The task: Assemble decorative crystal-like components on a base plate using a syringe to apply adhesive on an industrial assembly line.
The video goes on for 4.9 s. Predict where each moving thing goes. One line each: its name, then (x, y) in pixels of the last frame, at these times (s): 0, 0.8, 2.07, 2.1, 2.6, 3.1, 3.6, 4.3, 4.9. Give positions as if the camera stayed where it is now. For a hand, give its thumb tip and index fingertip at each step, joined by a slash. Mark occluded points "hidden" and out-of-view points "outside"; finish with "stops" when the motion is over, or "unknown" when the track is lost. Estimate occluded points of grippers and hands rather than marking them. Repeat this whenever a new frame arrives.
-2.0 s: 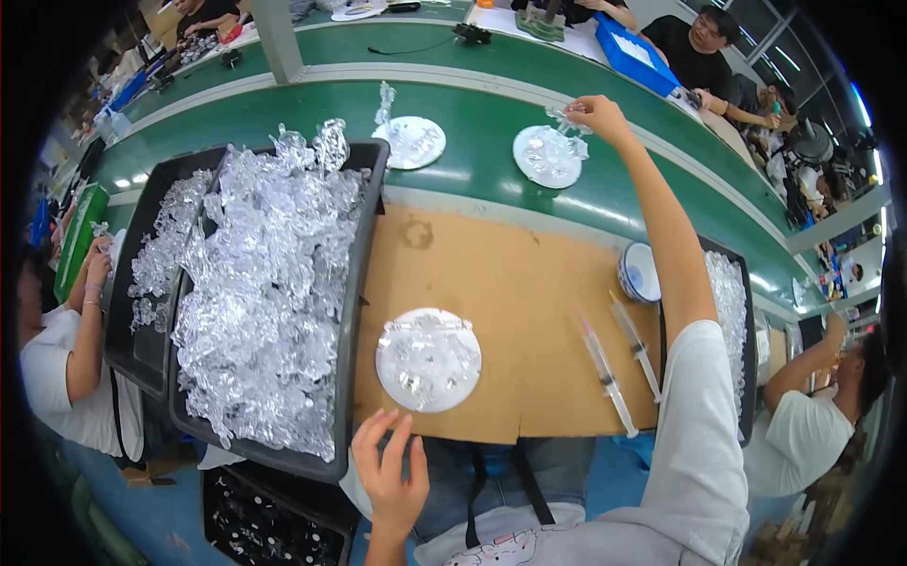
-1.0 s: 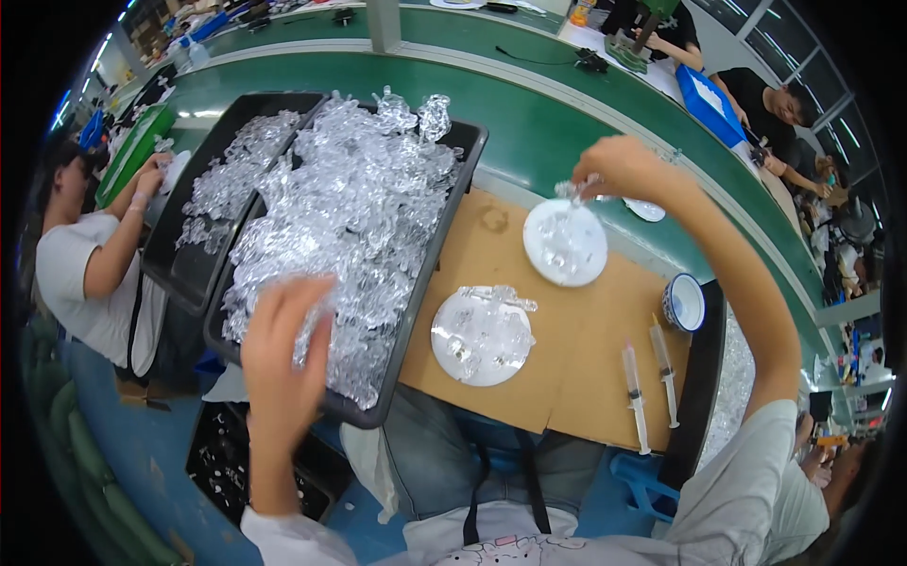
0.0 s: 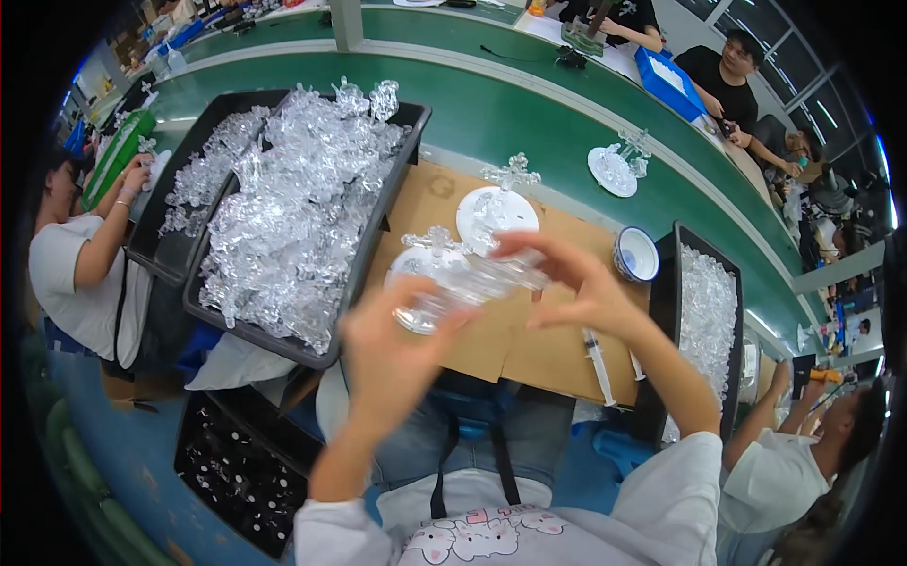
tall clear crystal figurine: (479, 280) (537, 198) (523, 202) (524, 202) (522, 204) (529, 229) stops
small clear crystal piece: hidden hidden hidden hidden hidden hidden (685, 309) (559, 318) (542, 323)
left hand: (466, 299)/(438, 280) (540, 302)/(515, 263) (533, 294)/(519, 267) (534, 295)/(519, 267) (519, 287)/(513, 264) (516, 296)/(505, 258) (503, 308)/(497, 277) (546, 334)/(539, 307) (533, 335)/(521, 292)
right hand: (524, 299)/(509, 256) (537, 194)/(543, 196) (524, 210)/(533, 203) (523, 210)/(532, 204) (507, 209)/(521, 200) (687, 290)/(690, 283) (681, 310)/(688, 306) (566, 335)/(563, 314) (553, 336)/(545, 317)

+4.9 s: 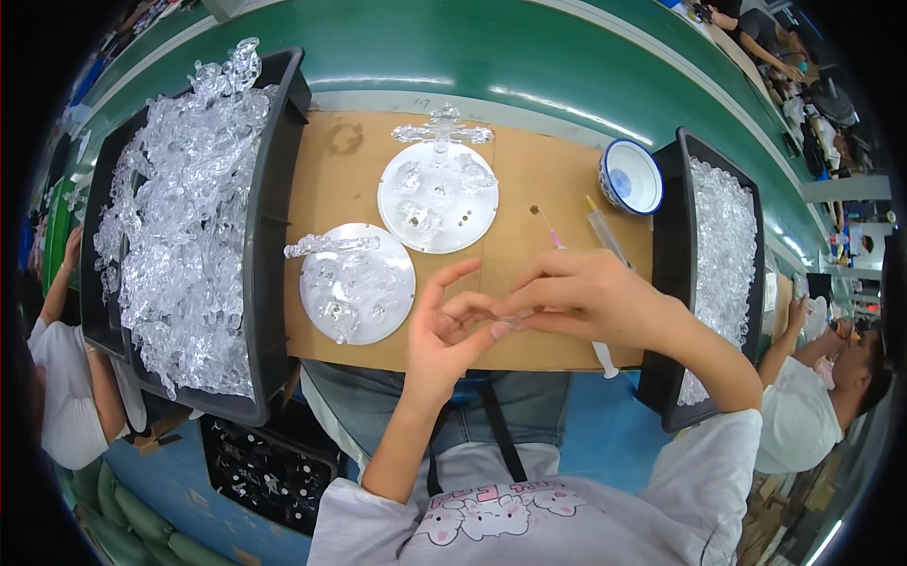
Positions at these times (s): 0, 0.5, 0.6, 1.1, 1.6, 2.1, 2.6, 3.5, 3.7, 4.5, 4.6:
small clear crystal piece: (507, 320) (472, 219) stops
syringe with pink needle: (598, 344) (598, 344) (598, 344) (598, 344) (581, 301) (549, 308) (544, 305) (549, 304) (550, 306) (566, 282) (565, 280)
left hand: (501, 325)/(478, 264) (474, 298)/(460, 251) (473, 290)/(456, 241) (485, 277)/(460, 224) (480, 278)/(453, 222) (474, 278)/(448, 223) (469, 280)/(448, 224) (472, 279)/(448, 223) (468, 284)/(446, 230) (443, 328)/(451, 271) (432, 318)/(444, 256)
right hand: (527, 329)/(511, 305) (483, 216)/(499, 207) (478, 213)/(496, 205) (503, 237)/(520, 208) (583, 342)/(581, 311) (564, 344)/(554, 330) (560, 341)/(549, 325) (571, 344)/(560, 327) (573, 346)/(564, 330) (574, 324)/(568, 308) (572, 322)/(566, 305)

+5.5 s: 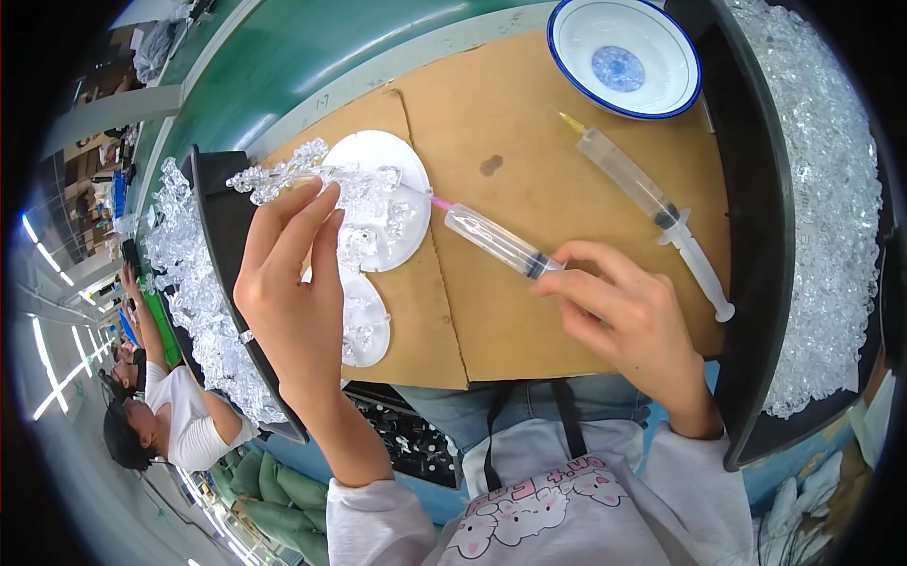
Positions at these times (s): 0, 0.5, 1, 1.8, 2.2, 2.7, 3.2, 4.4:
right hand: (575, 306)/(555, 291) (575, 314)/(556, 296) (571, 323)/(549, 302) (570, 317)/(550, 301) (587, 318)/(566, 305) (587, 319)/(565, 305) (567, 301)/(551, 288) (576, 300)/(556, 284)

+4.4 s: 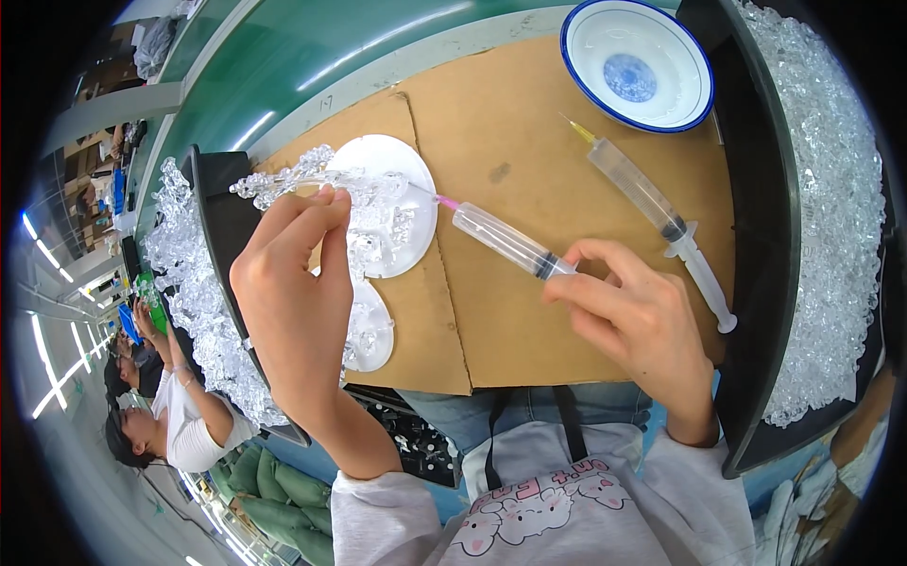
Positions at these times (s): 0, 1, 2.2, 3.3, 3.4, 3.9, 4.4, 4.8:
white base plate with crystal cross: (366, 324) (366, 324) (335, 330) (309, 372) (310, 194) outside (218, 132) (218, 132)
syringe with pink needle: (539, 262) (597, 269) (597, 292) stops
left hand: (339, 211)/(337, 207) (300, 340)/(284, 318) (422, 371)/(393, 351) (402, 431)/(385, 429) (398, 402)/(383, 395) (390, 336)/(367, 317) stops
right hand: (583, 311)/(564, 295) (621, 309)/(610, 286) (369, 317)/(365, 292) (277, 333)/(238, 254) unknown

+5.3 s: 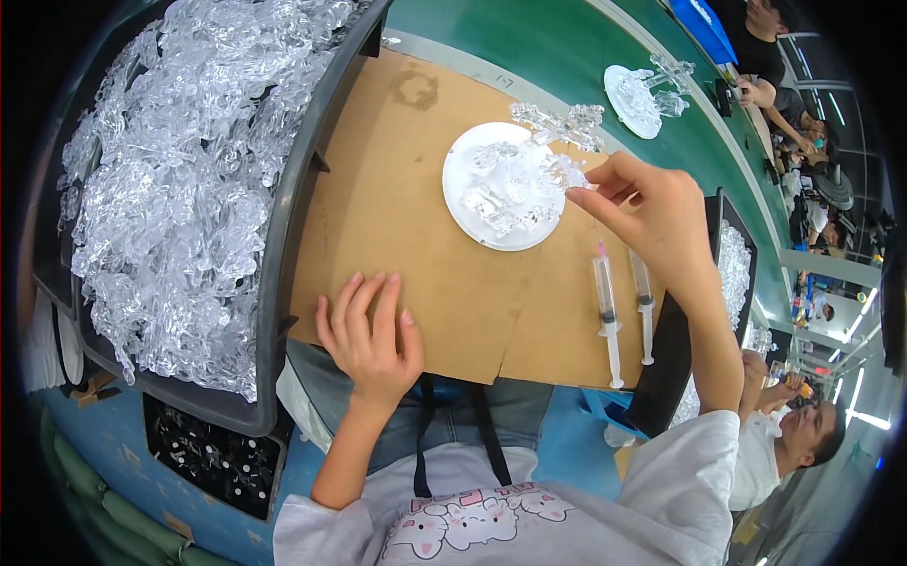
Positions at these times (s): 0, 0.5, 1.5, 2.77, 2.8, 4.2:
white base plate with crystal cross: (503, 187) (506, 187) (719, 146) stops
left hand: (401, 312)/(391, 276) (400, 314)/(391, 277) (395, 310)/(387, 274) (379, 272)/(370, 243) (378, 273)/(370, 243) (375, 290)/(359, 257)
right hand: (585, 190)/(607, 183) (562, 130)/(564, 111) outside (607, 450)/(608, 435) (610, 433)/(614, 416) (608, 411)/(613, 397)

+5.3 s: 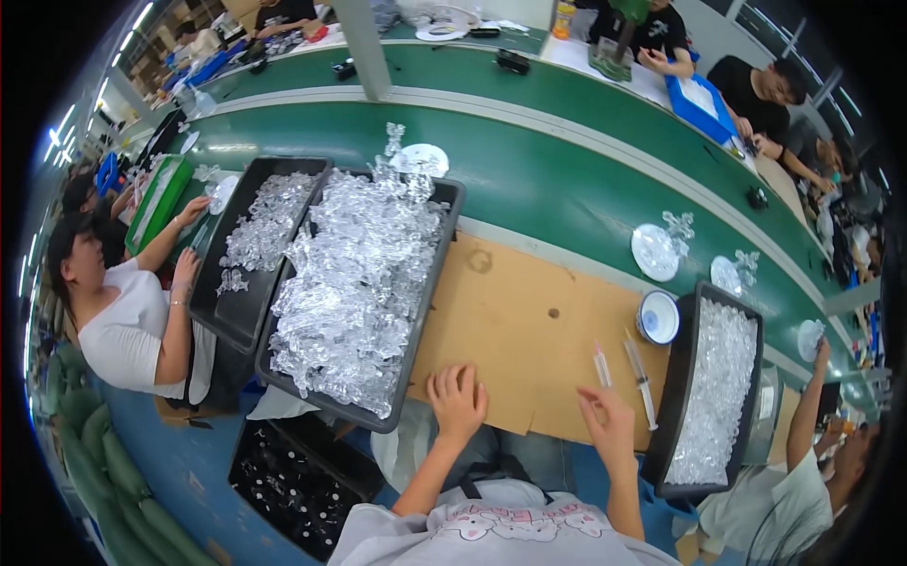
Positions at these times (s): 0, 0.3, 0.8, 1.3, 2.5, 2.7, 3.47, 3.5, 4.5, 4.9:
white base plate with crystal cross: (419, 161) (419, 161) (444, 161) (524, 239) (489, 315) stops
tall clear crystal figurine: hidden hidden hidden hidden (329, 319) (409, 365) (531, 362) (529, 362) (554, 293) (542, 300)
left hand: (479, 387)/(469, 366) (484, 386)/(474, 365) (493, 388)/(483, 368) (486, 389)/(478, 368) (332, 321)/(331, 312) (388, 364)/(384, 356) (512, 376)/(507, 353) (510, 377)/(505, 355) (503, 372)/(499, 346) (504, 373)/(500, 347)
right hand: (586, 398)/(586, 387) (479, 174)/(462, 148) (451, 131)/(447, 130) (547, 184)/(552, 180) (581, 434)/(582, 422) (560, 429)/(563, 410) (539, 365)/(543, 339) (538, 361)/(542, 335) (548, 298)/(555, 280) (536, 307)/(545, 286)

